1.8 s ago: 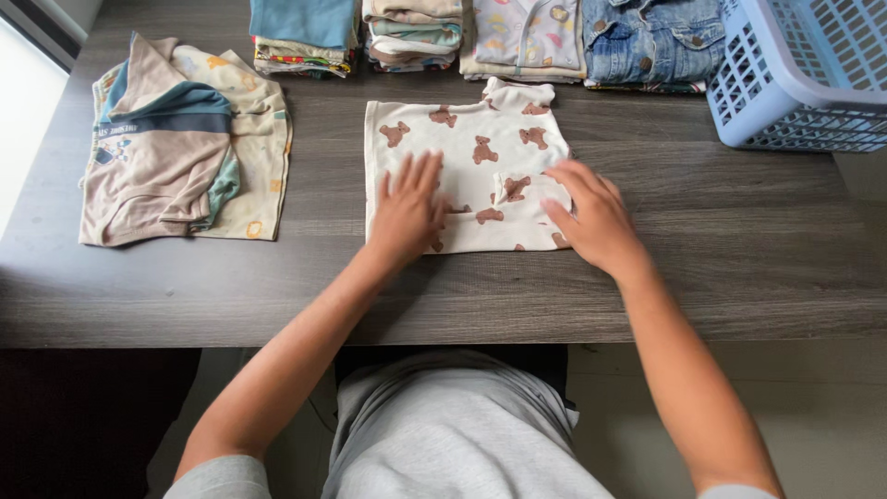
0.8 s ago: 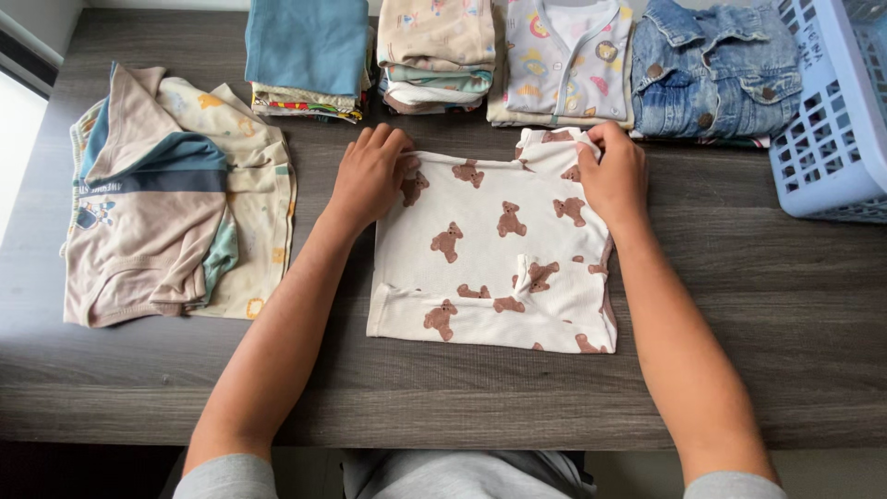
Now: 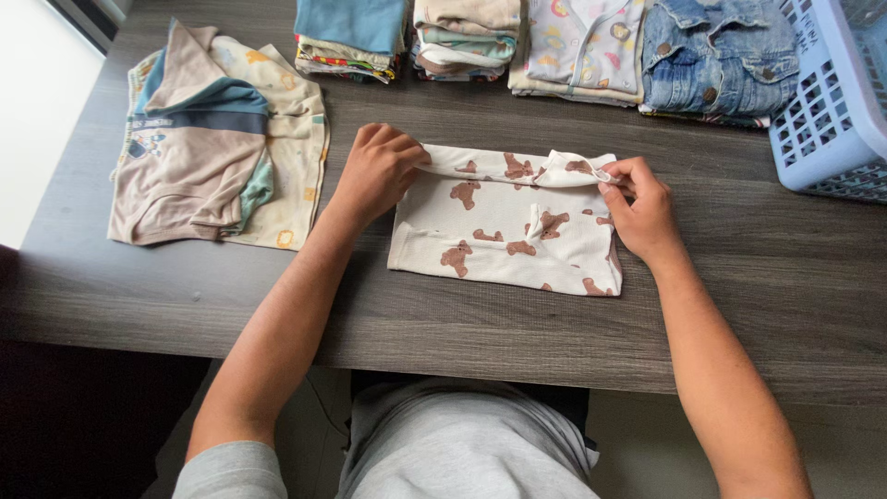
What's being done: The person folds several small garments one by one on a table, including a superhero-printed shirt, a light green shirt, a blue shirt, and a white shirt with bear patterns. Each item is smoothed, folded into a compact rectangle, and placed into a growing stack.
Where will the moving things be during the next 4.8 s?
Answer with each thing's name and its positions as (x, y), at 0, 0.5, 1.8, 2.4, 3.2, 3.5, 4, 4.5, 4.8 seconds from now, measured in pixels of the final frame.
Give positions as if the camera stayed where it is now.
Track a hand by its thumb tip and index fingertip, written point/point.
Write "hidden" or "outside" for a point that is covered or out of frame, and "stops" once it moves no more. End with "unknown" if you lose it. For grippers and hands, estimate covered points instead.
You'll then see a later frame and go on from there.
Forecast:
left hand: (416, 174)/(423, 161) (459, 166)/(463, 155) (411, 152)/(402, 142) (416, 171)/(424, 167) (454, 194)/(441, 152) (445, 185)/(433, 148) (442, 200)/(432, 161) (407, 191)/(384, 151) (421, 239)/(389, 176)
right hand: (601, 184)/(609, 177) (601, 207)/(611, 187) (601, 172)/(611, 166) (538, 214)/(540, 206) (558, 216)/(580, 171) (605, 177)/(613, 149) (536, 205)/(542, 165) (512, 204)/(512, 170) (429, 165)/(408, 145)

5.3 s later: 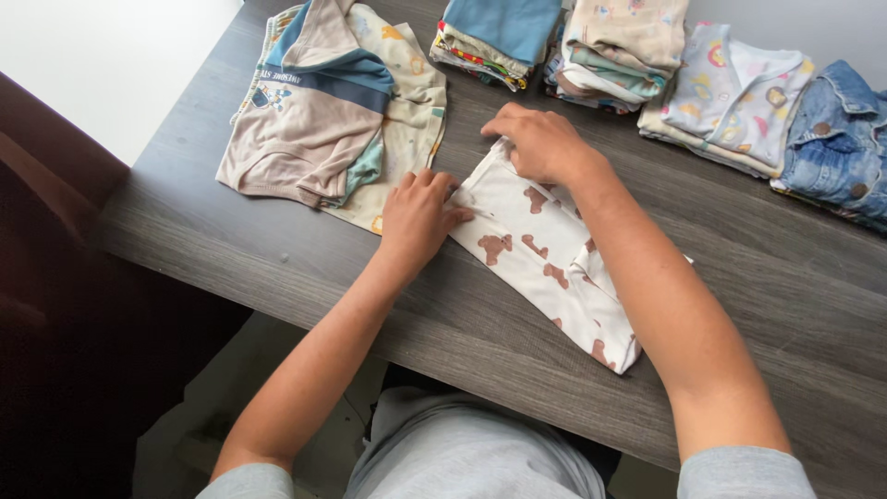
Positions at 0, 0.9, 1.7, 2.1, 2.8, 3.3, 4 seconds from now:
white bear-print shirt: (557, 249) (546, 258) (619, 293) (625, 280) (672, 304) (672, 304) (658, 302)
left hand: (470, 216)/(453, 186) (474, 221)/(479, 175) (592, 347)/(621, 321) (573, 311)/(590, 291) (586, 257)/(572, 209) (591, 276)/(594, 226) (559, 279)/(576, 262)
right hand: (519, 152)/(486, 132) (539, 156)/(538, 150) (660, 272)/(657, 267) (660, 300)/(661, 290) (624, 266)/(649, 220) (625, 275)/(647, 228) (660, 329)/(662, 311)

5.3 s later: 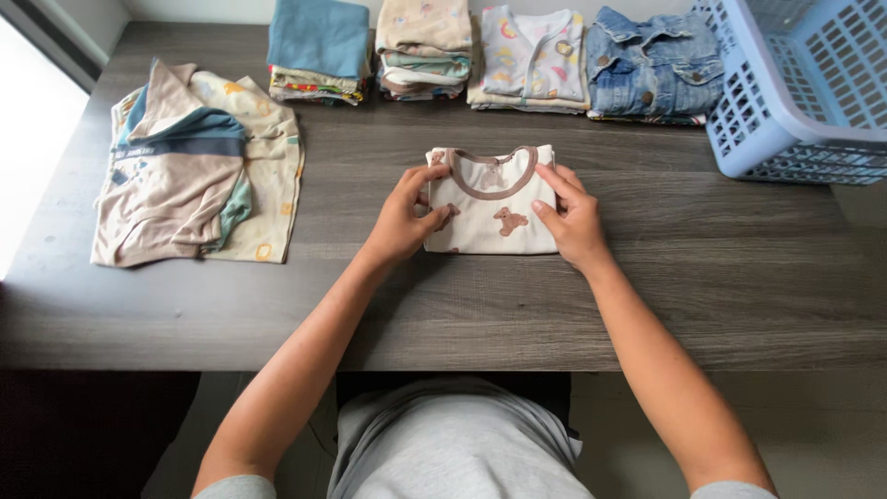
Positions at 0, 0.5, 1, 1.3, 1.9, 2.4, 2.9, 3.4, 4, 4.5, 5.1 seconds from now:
white bear-print shirt: (491, 201) (557, 72) (556, 56) (531, 54) stops
pale pink and blue T-shirt: (169, 169) (169, 169) (169, 169) (169, 169) (169, 169) (169, 169) (173, 146) (389, 136) (525, 191) (517, 224) (550, 211)
left hand: (446, 210)/(448, 171) (484, 109)/(498, 49) (491, 86)/(497, 38) (502, 76)/(503, 27) (521, 106)/(525, 65) (272, 188)/(236, 159) (152, 153)/(84, 117) (281, 88)/(289, 76) (517, 212)/(504, 105) (518, 178)/(534, 130) (479, 242)/(469, 187)
right hand: (535, 204)/(537, 169) (595, 100)/(606, 58) (592, 73)/(596, 36) (592, 64)/(594, 34) (548, 87)/(551, 57) (325, 166)/(301, 160) (180, 156)/(181, 131) (468, 95)/(460, 85) (557, 109)/(552, 111) (511, 200)/(516, 151) (575, 161)/(584, 157)

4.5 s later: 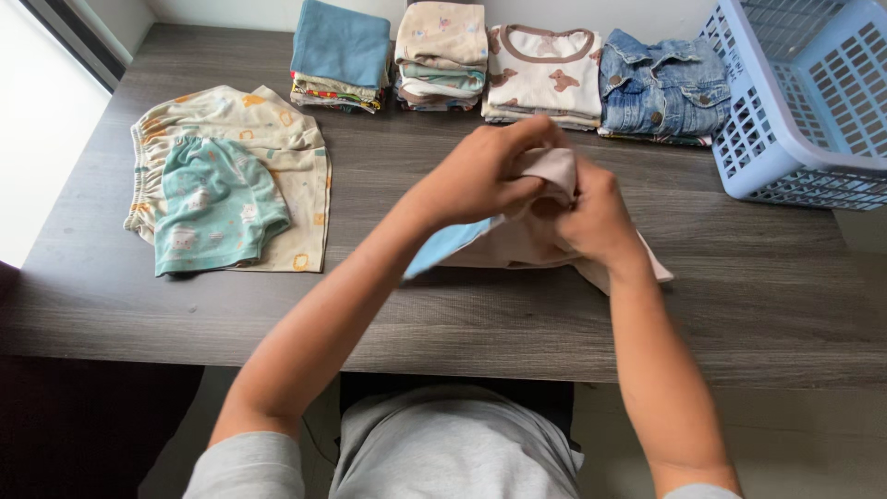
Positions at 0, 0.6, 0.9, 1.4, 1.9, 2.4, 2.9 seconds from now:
pale pink and blue T-shirt: (534, 229) (563, 219) (544, 234) (530, 254) (534, 243) (506, 257) (487, 260)
left hand: (539, 184)/(557, 140) (493, 246)/(487, 192) (485, 224)/(486, 203) (440, 238)/(417, 230) (399, 203)/(402, 185) (409, 175)/(390, 181) (420, 149)/(412, 131)
right hand: (529, 206)/(537, 159) (590, 173)/(599, 169) (572, 222)/(568, 206) (646, 158)/(641, 151) (684, 146)/(680, 136) (627, 157)/(619, 153) (595, 150)/(606, 125)

